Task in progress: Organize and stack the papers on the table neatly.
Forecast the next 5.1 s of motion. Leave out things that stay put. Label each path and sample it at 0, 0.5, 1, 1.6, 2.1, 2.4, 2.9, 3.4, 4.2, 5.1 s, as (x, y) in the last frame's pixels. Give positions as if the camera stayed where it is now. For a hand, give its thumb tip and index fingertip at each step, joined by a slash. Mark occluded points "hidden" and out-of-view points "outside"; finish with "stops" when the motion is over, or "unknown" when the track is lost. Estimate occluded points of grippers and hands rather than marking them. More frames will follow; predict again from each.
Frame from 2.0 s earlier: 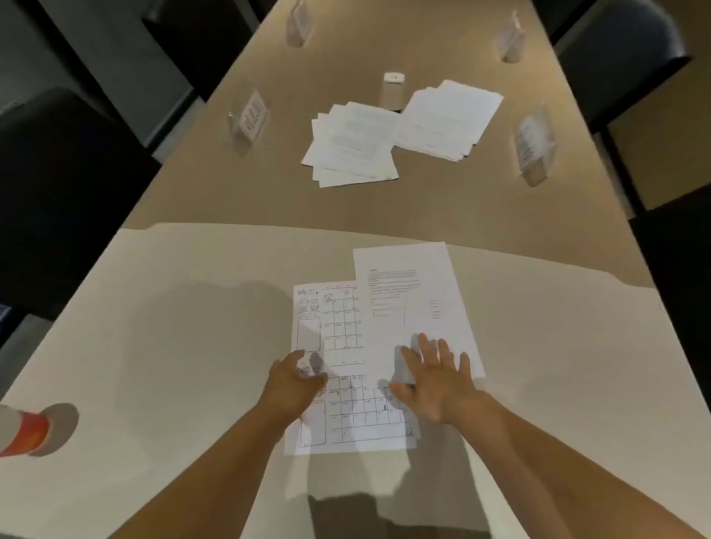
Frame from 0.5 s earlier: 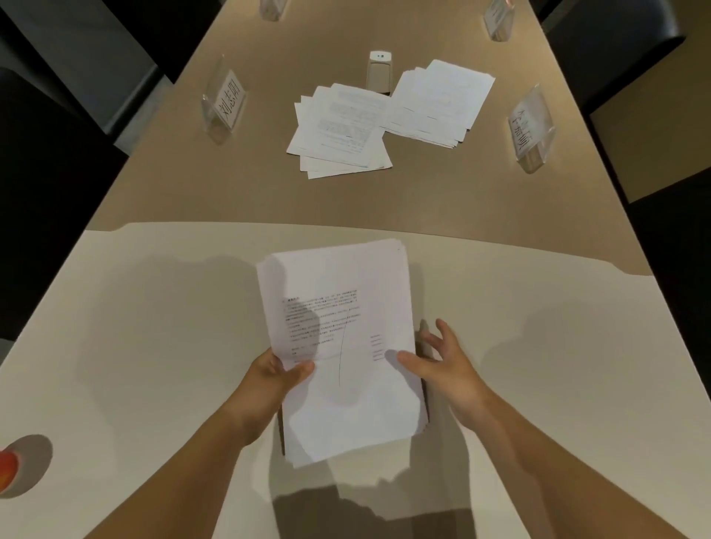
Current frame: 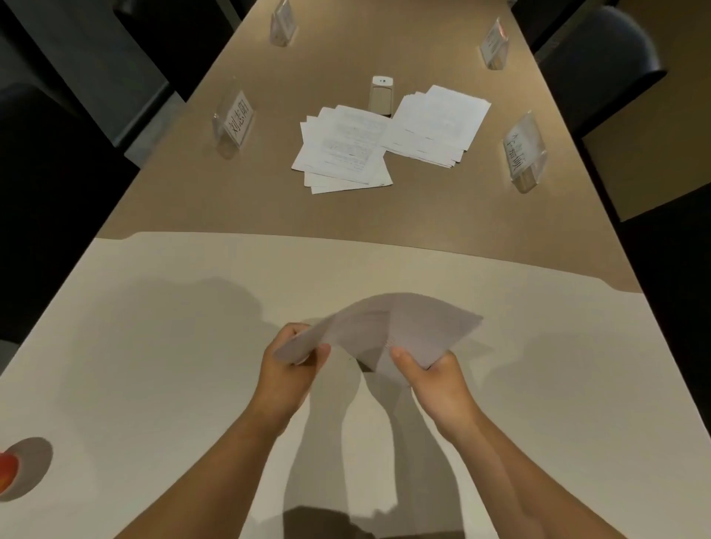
printed sheet with a pen stroke: (378, 331) (304, 327) outside hidden outside outside outside outside outside (331, 101)
left hand: (326, 347)/(322, 339) (246, 352)/(253, 342) outside unknown
right hand: (396, 348)/(390, 338) (346, 328)/(341, 316) outside unknown

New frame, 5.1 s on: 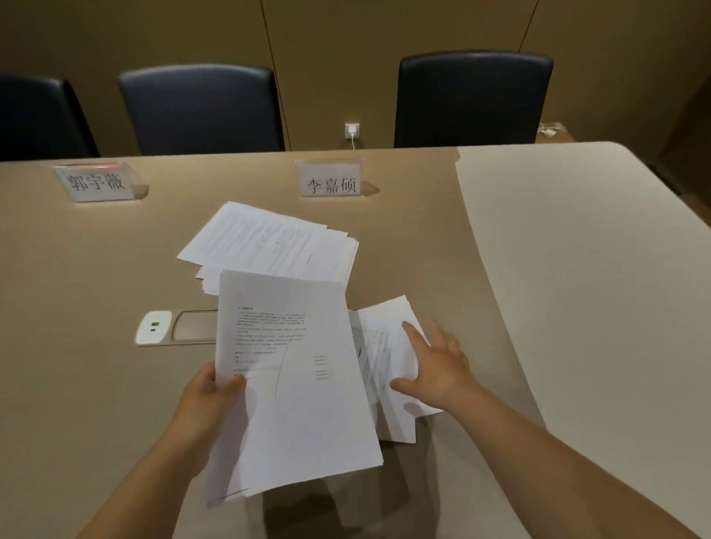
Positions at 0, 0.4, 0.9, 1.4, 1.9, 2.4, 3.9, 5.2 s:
printed sheet with a pen stroke: (294, 380) (280, 433) (313, 426) (343, 422) (445, 356) (388, 327) (348, 364) (334, 333)
loose pile of printed papers: (389, 361) (360, 366) (382, 384) (352, 422) (448, 381) (392, 348) (363, 379) hidden
fanned pile of printed papers: (272, 247) (272, 247) (272, 247) (272, 247) (272, 258) (293, 276) (324, 271) (343, 229)
left hand: (240, 376)/(246, 364) (234, 446)/(240, 430) (279, 442)/(274, 430) (281, 430)/(278, 412) (316, 329)/(318, 295) (308, 395)/(333, 370) (301, 368)/(280, 353) (287, 332)/(262, 300)
right hand: (389, 378)/(406, 321) (363, 419)/(377, 370) (354, 366)/(377, 334) (380, 412)/(376, 391) (474, 371)/(472, 353) (418, 338)/(422, 327) (380, 361)/(378, 337) (386, 323)/(409, 292)

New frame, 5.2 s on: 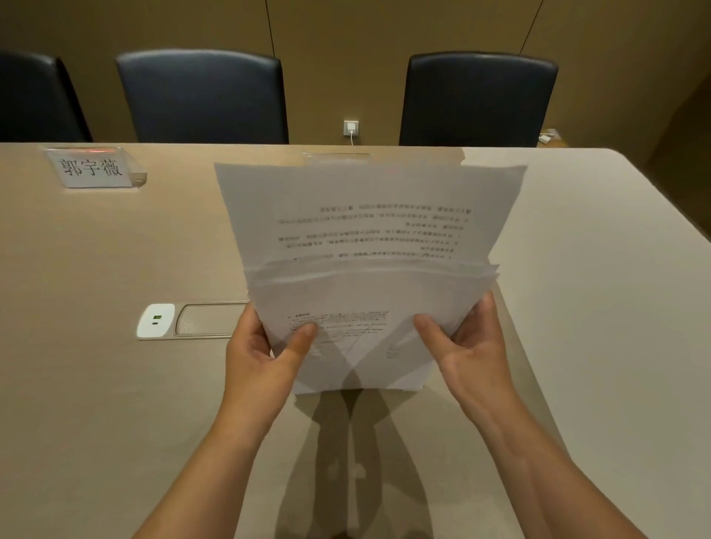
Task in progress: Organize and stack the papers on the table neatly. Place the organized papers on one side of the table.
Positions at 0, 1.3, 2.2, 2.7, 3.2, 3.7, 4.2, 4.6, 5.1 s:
printed sheet with a pen stroke: (364, 328) (345, 320) (349, 327) (322, 319) (325, 317) (321, 321) (345, 334) (373, 360) outside
fanned pile of printed papers: (367, 222) (349, 238) (352, 272) hidden hidden hidden hidden hidden hidden
left hand: (314, 326)/(291, 292) (300, 318)/(294, 295) (302, 323)/(298, 305) (304, 318)/(302, 299) (306, 316)/(303, 294) (304, 322)/(302, 299) (304, 329)/(305, 306) (293, 343)/(297, 310) outside
right hand: (415, 318)/(443, 287) (389, 324)/(392, 305) (385, 322)/(397, 289) (296, 293)/(295, 167) (321, 298)/(309, 202) (323, 303)/(301, 214) (349, 301)/(345, 282) (501, 383)/(496, 290) outside

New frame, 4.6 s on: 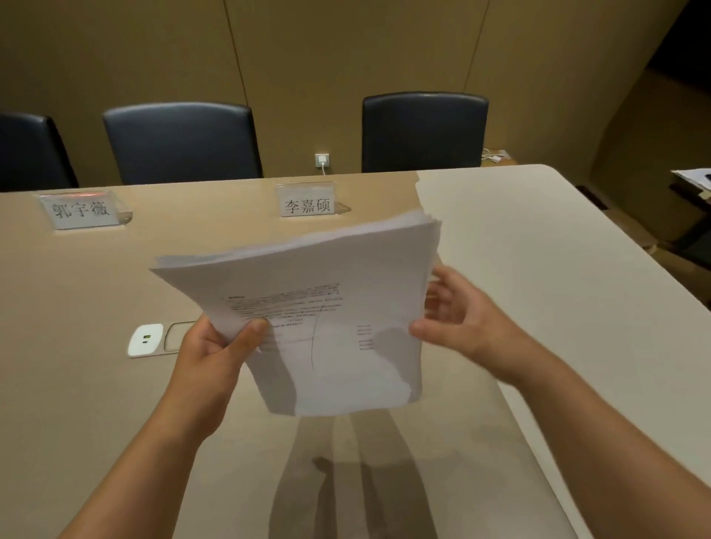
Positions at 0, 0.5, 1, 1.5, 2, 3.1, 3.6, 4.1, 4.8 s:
printed sheet with a pen stroke: (322, 328) (523, 448) hidden hidden outside outside outside outside outside
left hand: (262, 322)/(264, 297) (443, 436)/(452, 366) unknown
right hand: (410, 331)/(412, 271) outside/(684, 491) unknown

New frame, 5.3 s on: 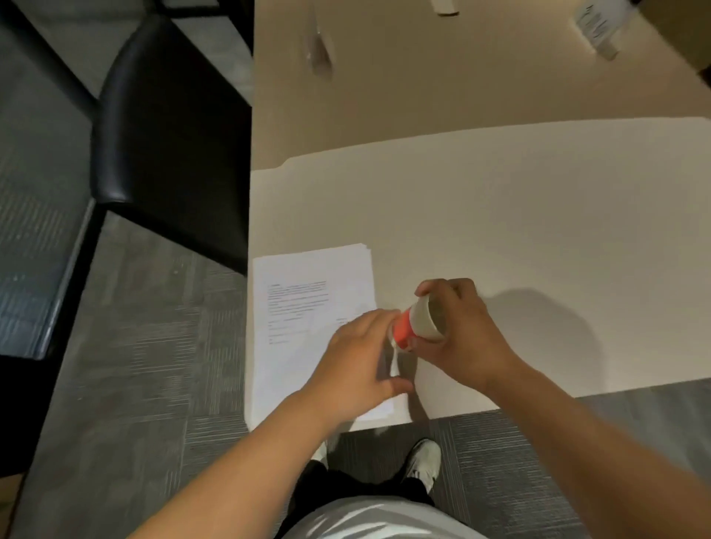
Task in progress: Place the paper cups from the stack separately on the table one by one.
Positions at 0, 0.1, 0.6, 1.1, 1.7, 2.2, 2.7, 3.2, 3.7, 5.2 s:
stack of red and white paper cups: (418, 322) (453, 312) (643, 301) outside outside outside outside outside outside outside
left hand: (419, 383)/(405, 310) (478, 382)/(457, 294) outside outside outside outside outside outside outside outside
right hand: (407, 342)/(414, 292) (445, 336)/(462, 280) outside outside outside outside outside outside outside outside

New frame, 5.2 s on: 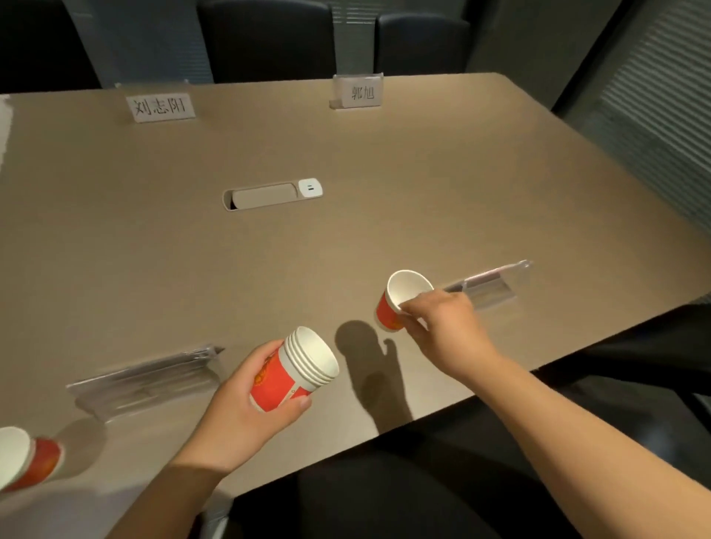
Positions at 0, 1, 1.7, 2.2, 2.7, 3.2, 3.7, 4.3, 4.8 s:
stack of red and white paper cups: (292, 369) (538, 318) (618, 292) outside outside outside outside outside (629, 27)
red and white paper cup: (403, 299) (402, 329) (402, 329) (402, 329) hidden hidden hidden hidden hidden
red and white paper cup: hidden (581, 295) (591, 273) (596, 274) (596, 274) hidden hidden hidden hidden
left hand: (306, 404)/(296, 349) (546, 351)/(534, 299) (633, 321)/(608, 282) outside outside outside outside outside/(702, 79) (632, 35)/(618, 26)
right hand: (402, 314)/(403, 321) (580, 327)/(586, 323) (594, 278)/(588, 283) outside outside outside outside outside (639, 24)/(632, 27)

